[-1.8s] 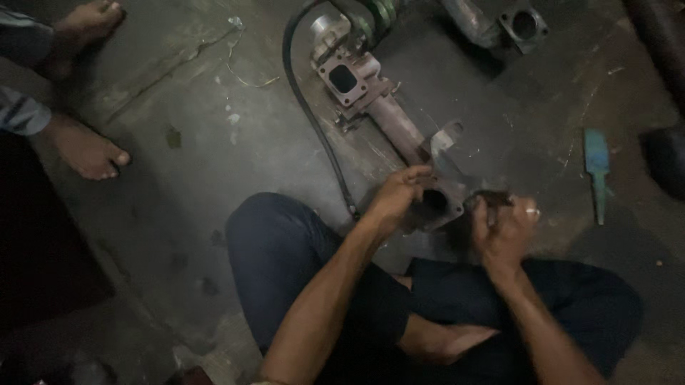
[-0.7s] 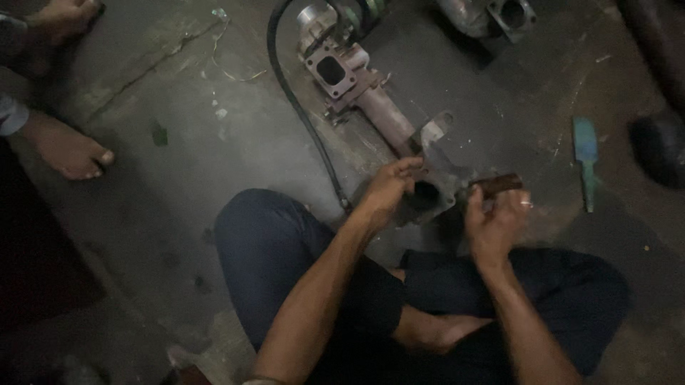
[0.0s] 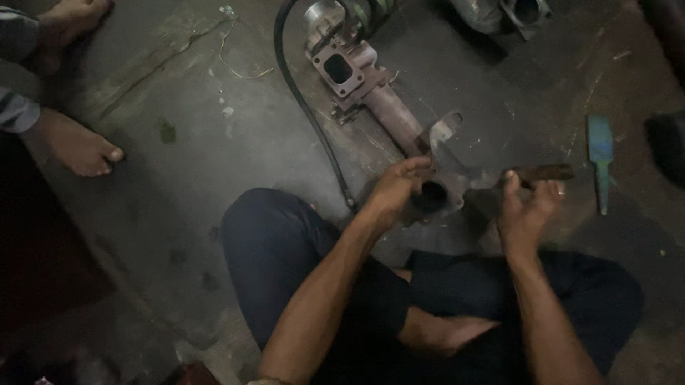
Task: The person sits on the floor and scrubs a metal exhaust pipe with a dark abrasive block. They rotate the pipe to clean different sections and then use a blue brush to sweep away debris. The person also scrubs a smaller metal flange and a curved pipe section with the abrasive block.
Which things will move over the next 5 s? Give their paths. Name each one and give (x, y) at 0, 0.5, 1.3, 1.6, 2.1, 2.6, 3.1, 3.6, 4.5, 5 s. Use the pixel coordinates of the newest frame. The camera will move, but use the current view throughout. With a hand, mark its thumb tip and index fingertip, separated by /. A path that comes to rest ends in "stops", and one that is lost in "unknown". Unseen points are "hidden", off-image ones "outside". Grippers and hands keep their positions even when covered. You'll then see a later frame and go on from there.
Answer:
metal exhaust pipe and turbo assembly: (374, 91) (371, 93) (371, 94) (368, 94) (367, 91) (364, 92) (367, 94) (368, 90) (374, 94) (379, 122)
flat dark abrasive block: (539, 174) (535, 171) (524, 176) (529, 171) (548, 178) (526, 177) (540, 182) (537, 149) (534, 134) (529, 212)
left hand: (416, 192)/(426, 163) (414, 193)/(421, 166) (417, 188)/(426, 163) (412, 188)/(426, 163) (408, 189)/(421, 164) (409, 184)/(424, 155) (407, 183)/(422, 159) (411, 184)/(423, 160) (412, 174)/(419, 160) outside
right hand: (511, 174)/(518, 186) (509, 176)/(521, 191) (503, 179)/(510, 188) (505, 178)/(516, 193) (518, 177)/(525, 191) (514, 182)/(520, 184) (519, 187)/(522, 185) (511, 163)/(514, 165) (512, 150)/(510, 157) (522, 201)/(509, 201)

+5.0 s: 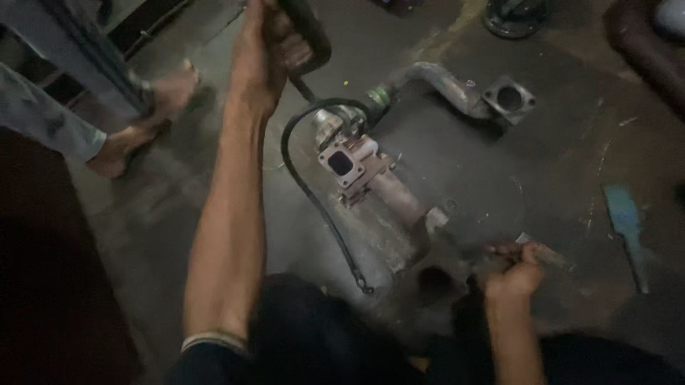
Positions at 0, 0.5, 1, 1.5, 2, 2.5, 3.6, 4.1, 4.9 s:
metal exhaust pipe and turbo assembly: (375, 176) (381, 165) (398, 160) (407, 167) (398, 162) (375, 166) (401, 173) (386, 170) (375, 166)
flat dark abrasive block: (544, 253) (581, 132) (590, 188) (568, 221) (546, 238) (494, 259) (482, 304) (479, 295) (482, 295)
left hand: outside/(283, 24) (291, 99)/(300, 118) (270, 223)/(278, 242) (265, 227)/(254, 182) (247, 248)/(230, 216) (262, 255)/(246, 223) (346, 223)/(342, 217) (399, 229)/(395, 222) (383, 223)/(386, 219)
right hand: (535, 242)/(522, 243) (566, 134)/(558, 140) (566, 180)/(556, 192) (545, 220)/(533, 231) (523, 246)/(506, 244) (469, 263)/(461, 269) (471, 309)/(469, 300) (470, 304)/(467, 295) (478, 297)/(475, 288)

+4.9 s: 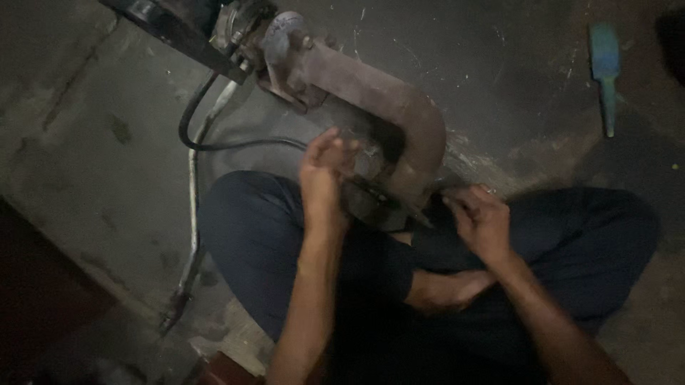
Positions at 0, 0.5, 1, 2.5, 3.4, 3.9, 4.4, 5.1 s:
metal exhaust pipe and turbo assembly: (305, 59) (303, 59) (340, 75) (346, 70) (344, 72) (327, 86) (306, 83) (322, 100)
flat dark abrasive block: (455, 199) hidden hidden hidden (473, 194) (500, 162) (505, 155) hidden
left hand: (331, 137)/(335, 130) (341, 109)/(357, 114) (392, 123)/(401, 145) (399, 138)/(406, 154) (397, 140)/(404, 155) (390, 147)/(399, 159) (424, 187)/(424, 160) (363, 149)/(369, 138)
right hand: (451, 201)/(447, 193) (471, 177)/(465, 176) (498, 154)/(492, 180) (473, 223)/(464, 214) (471, 216)/(449, 208) (482, 172)/(484, 181) (463, 171)/(457, 162) (440, 169)/(412, 145)

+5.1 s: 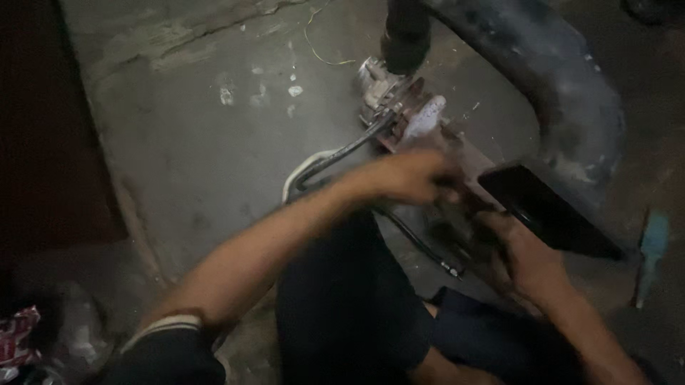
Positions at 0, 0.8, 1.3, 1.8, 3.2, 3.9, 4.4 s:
metal exhaust pipe and turbo assembly: (430, 137) (443, 134) (442, 134) (450, 126) (589, 130) (586, 112) (594, 115)
flat dark abrasive block: hidden hidden hidden hidden (520, 163) (495, 133) (503, 134)
left hand: (454, 199)/(459, 192) (375, 142)/(366, 115) (378, 142)/(362, 116) (549, 236)/(553, 199) (531, 248)/(487, 237) (542, 235)/(495, 227) (545, 240)/(494, 223)
right hand: (497, 249)/(485, 216) (530, 193)/(507, 178) (540, 181)/(517, 170) (484, 173)/(473, 169) (504, 172)/(500, 165) (484, 145)/(481, 140) (488, 147)/(488, 142)

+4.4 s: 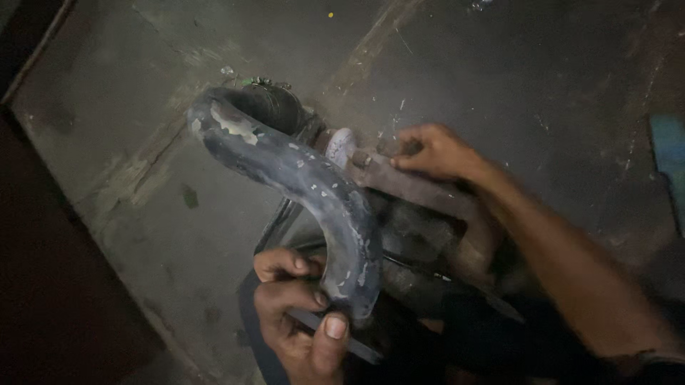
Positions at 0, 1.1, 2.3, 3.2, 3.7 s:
metal exhaust pipe and turbo assembly: (366, 168) (382, 157) (387, 161) (368, 167) (336, 185)
flat dark abrasive block: (407, 149) (438, 165) (456, 159) (439, 169) (436, 181)
left hand: (337, 310)/(313, 297) (349, 293)/(317, 281) (348, 332)/(310, 305) (339, 309)/(308, 294) (300, 324)/(296, 265)
right hand: (397, 167)/(399, 160) (426, 181)/(428, 176) (447, 175)/(451, 178) (433, 184)/(432, 176) (428, 192)/(432, 177)

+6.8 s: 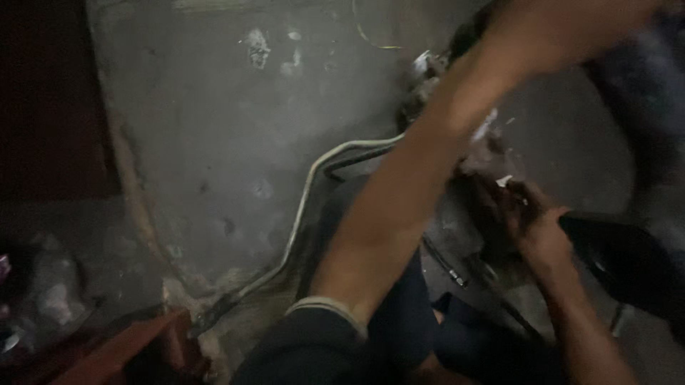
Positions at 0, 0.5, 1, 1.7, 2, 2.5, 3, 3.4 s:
metal exhaust pipe and turbo assembly: (482, 150) (480, 142) (482, 139) (595, 190) (533, 157) (495, 142) (483, 140) (482, 151)
flat dark abrasive block: (507, 185) (503, 164) (563, 211) outside (672, 337) (576, 295) (554, 299) (533, 305)
right hand: (508, 199)/(517, 177) (499, 170)/(501, 161) (571, 227)/(572, 214) outside outside (565, 297)/(566, 289) (542, 297)/(542, 291) (527, 300)/(527, 296)

